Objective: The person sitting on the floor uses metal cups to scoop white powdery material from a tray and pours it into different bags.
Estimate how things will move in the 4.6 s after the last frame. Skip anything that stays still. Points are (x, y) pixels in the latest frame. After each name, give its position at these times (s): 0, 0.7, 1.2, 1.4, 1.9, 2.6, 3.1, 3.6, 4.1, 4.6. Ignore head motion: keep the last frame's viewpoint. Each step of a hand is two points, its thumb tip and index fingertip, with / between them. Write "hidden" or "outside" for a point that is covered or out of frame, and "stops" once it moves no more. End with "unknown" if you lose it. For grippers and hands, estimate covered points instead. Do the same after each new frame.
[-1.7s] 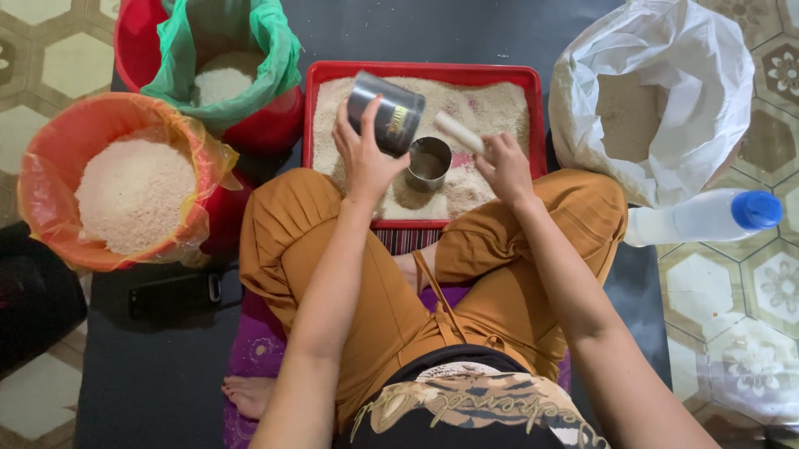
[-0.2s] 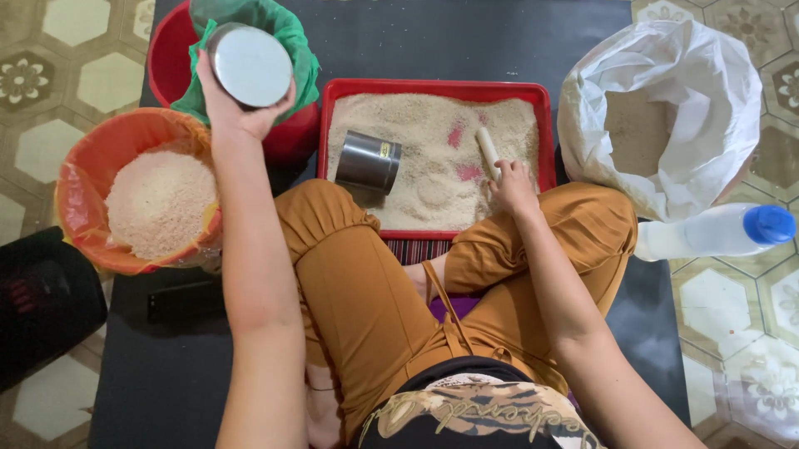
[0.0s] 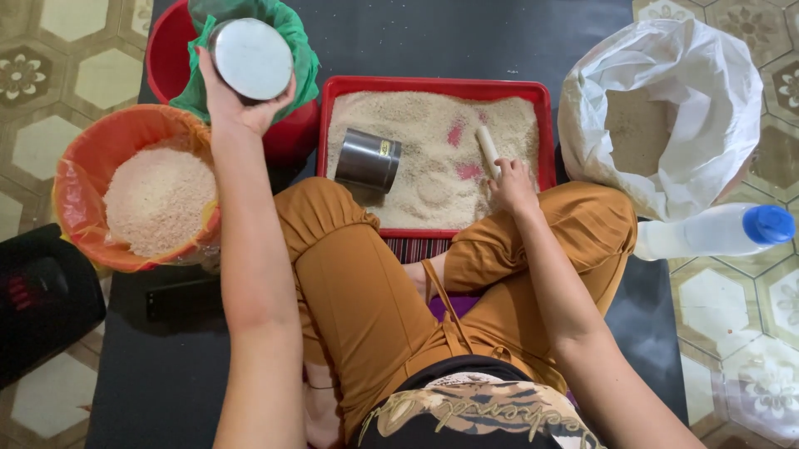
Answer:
large steel cup with yellow label: (368, 161) (368, 161) (368, 161) (368, 161) (368, 161) (387, 145) (409, 143) (393, 130) (429, 123) (407, 109)
small steel measuring cup: (251, 60) (445, 169) (445, 169) (445, 169) (445, 169) (460, 156) (475, 161) (449, 149) (448, 165) (447, 166)
green plastic bag: (250, 69) (250, 69) (242, 68) (237, 61) stops
left hand: (200, 48)/(238, 47) (420, 129)/(417, 110) (167, 16)/(174, 26) (103, 56)/(91, 54) (114, 34)/(78, 12) (415, 172)/(375, 126) (425, 140)/(371, 123) (416, 142)/(354, 120) (447, 164)/(423, 106) (433, 144)/(393, 95)
right hand: (492, 181)/(499, 161) (490, 184)/(497, 164) (498, 188)/(504, 171) (499, 185)/(505, 170) (484, 166)/(486, 160) (452, 175)/(451, 178) (491, 162)/(489, 159) (446, 171)/(440, 170) (455, 166)/(464, 163) (490, 177)/(508, 160)

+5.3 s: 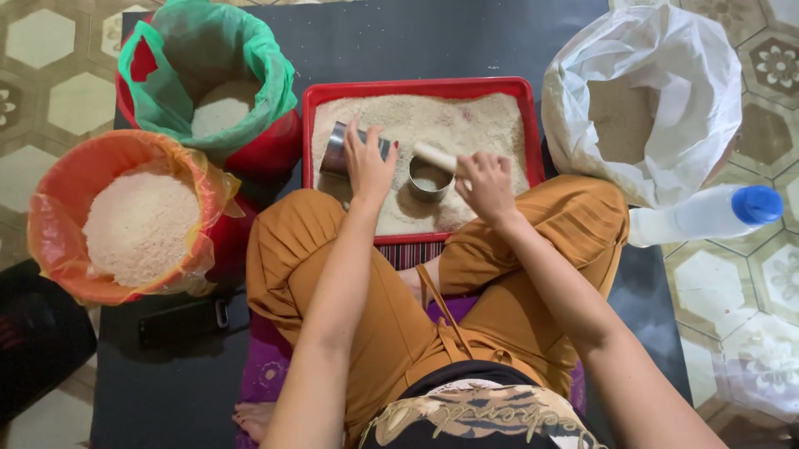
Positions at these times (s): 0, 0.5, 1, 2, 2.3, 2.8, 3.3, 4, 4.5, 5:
large steel cup with yellow label: (356, 152) (347, 154) (347, 154) (347, 154) (347, 154) (355, 158) (355, 152) (368, 144) (403, 136) (412, 131)
small steel measuring cup: (429, 176) (428, 175) (405, 149) (233, 95) (412, 162) (414, 152) (453, 150) (451, 161) (431, 179) (431, 179)
white leveling stick: (441, 158) (471, 144) (476, 158) (475, 154) (474, 152) (481, 182) (481, 182) (481, 182) (471, 155) (477, 158)
left hand: (394, 146)/(383, 131) (435, 189)/(419, 180) (418, 159)/(386, 139) (184, 90)/(205, 80) (423, 174)/(399, 165) (358, 163)/(333, 142) (384, 179)/(344, 135) (381, 141)/(324, 144) (428, 166)/(383, 108) (431, 166)/(401, 113)
right hand: (459, 179)/(459, 160) (478, 164)/(486, 152) (469, 187)/(483, 172) (471, 187)/(482, 172) (464, 161)/(481, 141) (401, 156)/(412, 158) (444, 160)/(452, 160) (443, 173)/(446, 173) (463, 160)/(469, 158) (475, 179)/(489, 166)

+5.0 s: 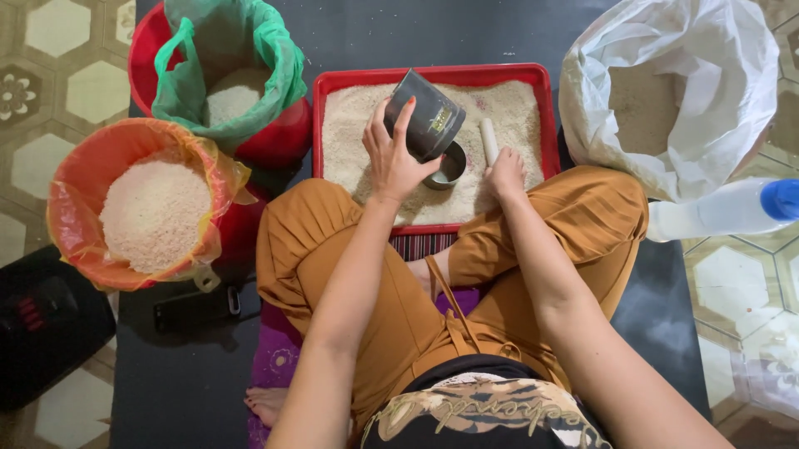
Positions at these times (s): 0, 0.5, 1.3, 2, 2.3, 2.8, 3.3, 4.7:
large steel cup with yellow label: (423, 116) (381, 118) (365, 158) (365, 158) (365, 158) (365, 158) (380, 146) (428, 125)
small steel measuring cup: (444, 166) (444, 166) (442, 171) (276, 56) (224, 43) (430, 137) (437, 195) (437, 169)
white leveling stick: (491, 146) (449, 162) (495, 166) (495, 166) (495, 166) (495, 166) (495, 166) (487, 147)
left hand: (443, 154)/(413, 98) (412, 145)/(376, 99) (444, 190)/(436, 180) (241, 60)/(256, 73) (186, 65)/(215, 52) (431, 149)/(425, 146) (406, 170)/(370, 132) (440, 165)/(423, 112)
right hand: (488, 168)/(502, 154) (475, 182)/(471, 161) (435, 231)/(435, 222) (416, 239)/(411, 230) (422, 233)/(415, 226) (481, 172)/(487, 160) (441, 217)/(434, 213) (486, 168)/(504, 158)

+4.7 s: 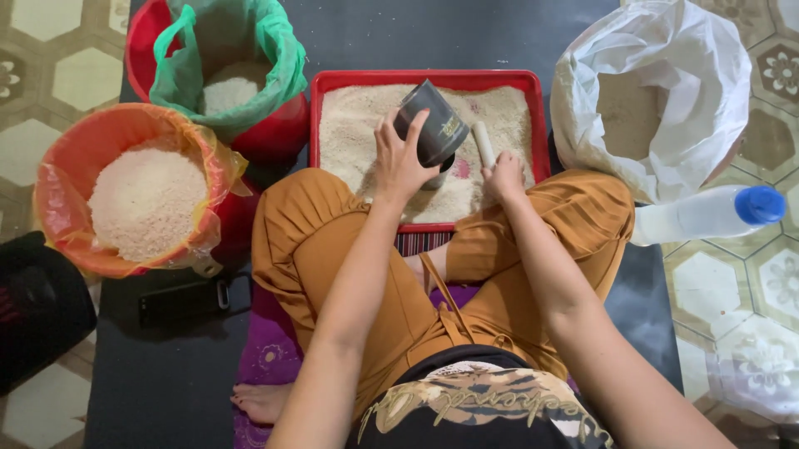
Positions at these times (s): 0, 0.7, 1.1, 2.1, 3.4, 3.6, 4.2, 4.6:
large steel cup with yellow label: (431, 122) (371, 134) (366, 149) (366, 149) (366, 149) (375, 140) (413, 148) (395, 137)
small steel measuring cup: (436, 172) (436, 172) (436, 172) (255, 53) (444, 173) (458, 162) (469, 160) (471, 154)
white leveling stick: (484, 148) (471, 140) (481, 146) (494, 146) (504, 147) stops
left hand: (439, 165)/(425, 111) (400, 155)/(356, 117) (428, 176)/(420, 141) (208, 45)/(231, 35) (424, 181)/(428, 175) (402, 165)/(371, 124) (436, 171)/(397, 130) (404, 135)/(352, 138)
right hand: (481, 171)/(498, 162) (477, 166)/(479, 147) (481, 168)/(486, 152) (475, 184)/(481, 169) (447, 202)/(445, 193) (455, 187)/(454, 180) (474, 165)/(476, 168) (471, 164)/(472, 165)

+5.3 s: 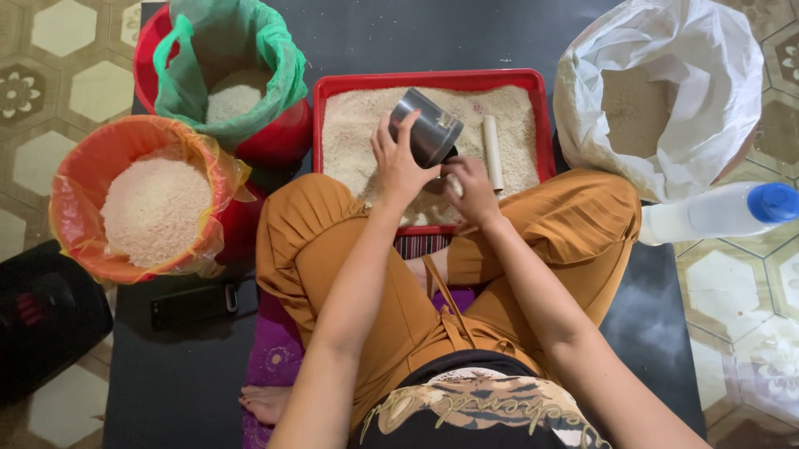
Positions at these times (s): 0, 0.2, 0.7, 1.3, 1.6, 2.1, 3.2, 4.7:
large steel cup with yellow label: (424, 126) (434, 129) (431, 120) (373, 135) (369, 149) (359, 167) stops
small steel measuring cup: (442, 172) (439, 170) (439, 170) (439, 170) (439, 170) (433, 166) (273, 66) (396, 177)
white leveling stick: (492, 153) (490, 139) (485, 151) (453, 146) (432, 173) (478, 153) (476, 149) (450, 137)
left hand: (440, 166)/(416, 111) (443, 173)/(429, 115) (440, 162)/(429, 110) (401, 159)/(364, 116) (398, 167)/(362, 132) (447, 193)/(430, 169) (235, 63)/(249, 51) (220, 85)/(159, 51)
right hand: (444, 185)/(442, 170) (477, 163)/(488, 150) (475, 175)/(498, 167) (470, 174)/(475, 160) (452, 189)/(459, 177) (482, 166)/(498, 155) (475, 176)/(483, 164) (367, 85)/(361, 69)

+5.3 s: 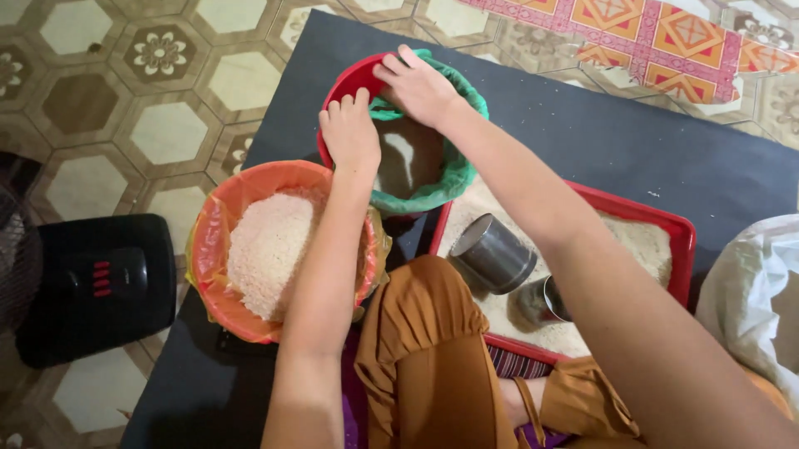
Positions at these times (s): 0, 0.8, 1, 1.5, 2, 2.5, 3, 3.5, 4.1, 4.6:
green plastic bag: (415, 135) (404, 127) (394, 123) (389, 133) (393, 133) (391, 125) (414, 112) (402, 108) stops
left hand: (360, 108)/(361, 97) (312, 94)/(306, 83) (297, 91)/(292, 85) (323, 77)/(325, 91) (301, 125)/(302, 137) (297, 102)/(297, 114) (320, 91)/(333, 92) (315, 113)/(309, 122) (330, 132)/(325, 139) (326, 149)/(324, 158)
right hand: (394, 89)/(393, 85) (440, 49)/(441, 39) (431, 35)/(437, 35) (412, 63)/(435, 81) (488, 85)/(450, 116) (493, 124)/(485, 124) (504, 111)/(481, 116) (481, 129)/(461, 139) (458, 140)/(449, 138) (470, 154)/(456, 173)

